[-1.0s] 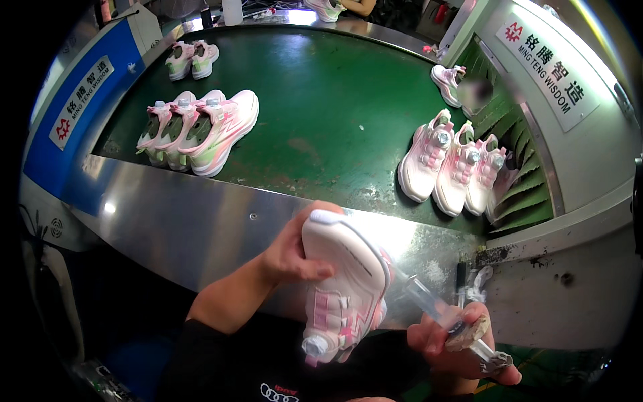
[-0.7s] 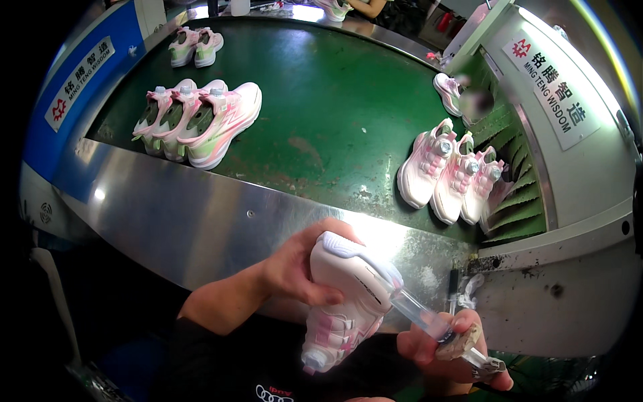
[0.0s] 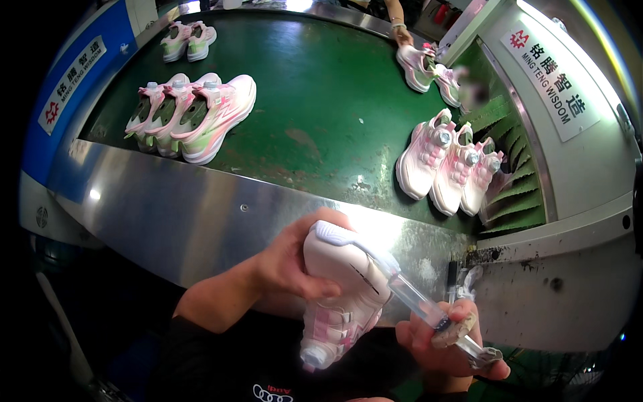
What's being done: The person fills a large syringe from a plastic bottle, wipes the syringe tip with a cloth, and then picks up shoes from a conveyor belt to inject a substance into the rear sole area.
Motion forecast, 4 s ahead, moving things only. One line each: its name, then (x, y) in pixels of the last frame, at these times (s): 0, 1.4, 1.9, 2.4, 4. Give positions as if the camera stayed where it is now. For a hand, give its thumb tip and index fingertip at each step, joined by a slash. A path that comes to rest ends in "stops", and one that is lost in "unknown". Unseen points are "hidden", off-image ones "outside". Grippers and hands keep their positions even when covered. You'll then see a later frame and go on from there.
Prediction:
pink and white sneaker: (344, 294) (327, 257) (323, 259) (290, 260) (314, 295)
large clear syringe: (440, 322) (398, 349) (395, 356) (388, 350) (399, 382)
left hand: (333, 296)/(350, 231) (295, 192)/(325, 191) (299, 180)/(322, 185) (262, 182)/(276, 185) (305, 365)/(329, 333)
right hand: (512, 369)/(454, 311) (441, 401)/(399, 343) outside/(399, 352) (415, 401)/(388, 345) outside/(398, 377)

